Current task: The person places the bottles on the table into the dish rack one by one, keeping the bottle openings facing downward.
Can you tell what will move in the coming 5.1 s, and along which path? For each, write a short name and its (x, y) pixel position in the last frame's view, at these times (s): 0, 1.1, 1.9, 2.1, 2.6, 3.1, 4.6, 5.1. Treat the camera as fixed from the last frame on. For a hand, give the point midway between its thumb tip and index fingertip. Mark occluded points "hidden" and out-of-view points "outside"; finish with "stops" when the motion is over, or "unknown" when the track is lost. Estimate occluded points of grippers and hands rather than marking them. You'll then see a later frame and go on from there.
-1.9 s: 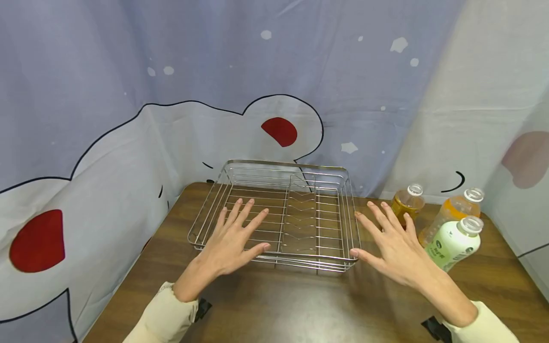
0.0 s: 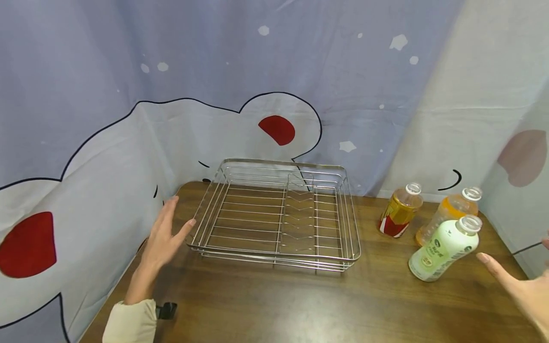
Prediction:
green and white bottle: (443, 249) (443, 249) (443, 249) (443, 244) (442, 245) (442, 245) (446, 225) (439, 213)
left hand: (185, 208) (200, 217) stops
right hand: (502, 240) (464, 254) (436, 254) (431, 253) (425, 256) (425, 256) (427, 241) (421, 229)

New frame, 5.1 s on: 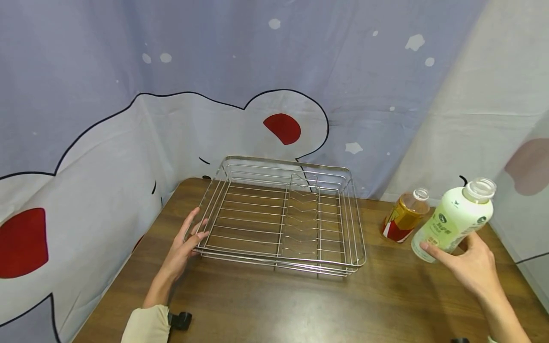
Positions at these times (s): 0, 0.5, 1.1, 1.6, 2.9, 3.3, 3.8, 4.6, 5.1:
green and white bottle: (451, 221) (444, 204) (428, 192) (406, 185) (370, 182) (369, 183) (367, 184) (354, 189) (341, 199)
right hand: (428, 236) (424, 219) (408, 209) (389, 201) (360, 199) (359, 198) (359, 200) (355, 203) (353, 205)

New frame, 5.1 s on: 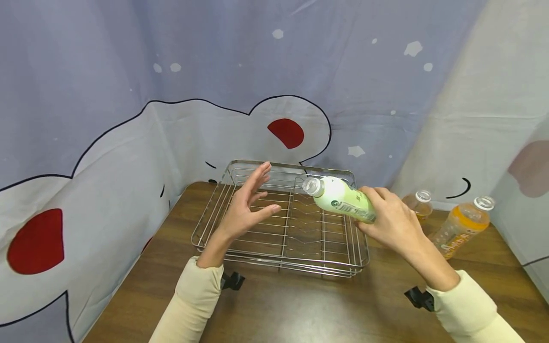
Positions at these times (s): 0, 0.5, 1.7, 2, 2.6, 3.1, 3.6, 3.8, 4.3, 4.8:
green and white bottle: (343, 200) (336, 207) (332, 212) (332, 212) (331, 208) (333, 210) (333, 211) (333, 212) (335, 212) hidden
left hand: (271, 184) (287, 188) (312, 213) (309, 213) (298, 210) (297, 211) (297, 213) (296, 212) (282, 202) unknown
right hand: (355, 206) (354, 208) (350, 210) (350, 211) (366, 204) stops

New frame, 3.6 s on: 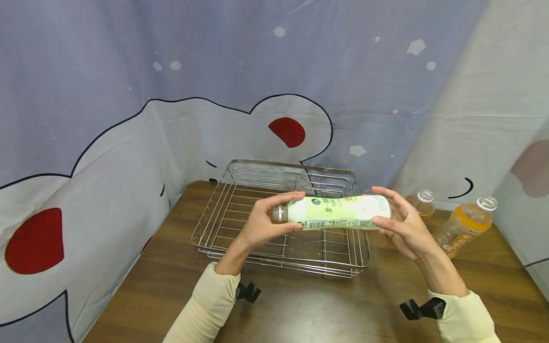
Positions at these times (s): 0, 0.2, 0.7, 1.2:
left hand: (298, 213) (297, 213) (283, 202) unknown

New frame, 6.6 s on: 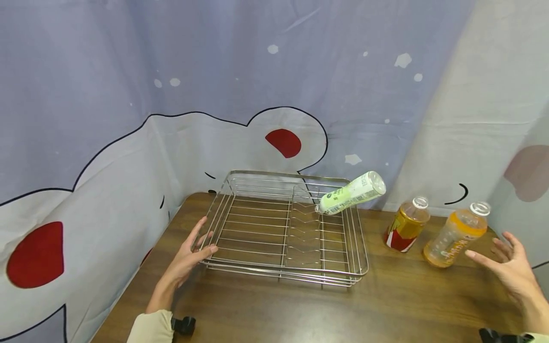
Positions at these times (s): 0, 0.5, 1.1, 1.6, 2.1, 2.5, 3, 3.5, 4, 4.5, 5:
clear bottle with orange label: (455, 236) (455, 236) (452, 233) (453, 234) (470, 229) (486, 216) (486, 200) (464, 197) (427, 200) (396, 205) (372, 213)
right hand: (485, 237) (454, 240) (432, 239) (433, 243) (449, 239) (458, 228) (459, 215) (445, 217) (421, 218) (397, 222) (375, 223)

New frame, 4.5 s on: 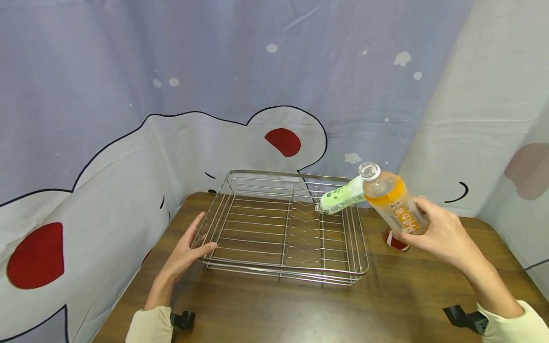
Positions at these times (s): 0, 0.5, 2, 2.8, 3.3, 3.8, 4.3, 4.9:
clear bottle with orange label: (395, 204) (368, 213) (331, 233) (326, 233) (326, 235) (325, 234) stops
left hand: (208, 225) (217, 215) (281, 224) (293, 236) (295, 237) (292, 234) (286, 233) (284, 232)
right hand: (397, 220) (375, 222) (347, 232) (343, 234) (343, 234) (343, 232) (357, 225) (368, 224)

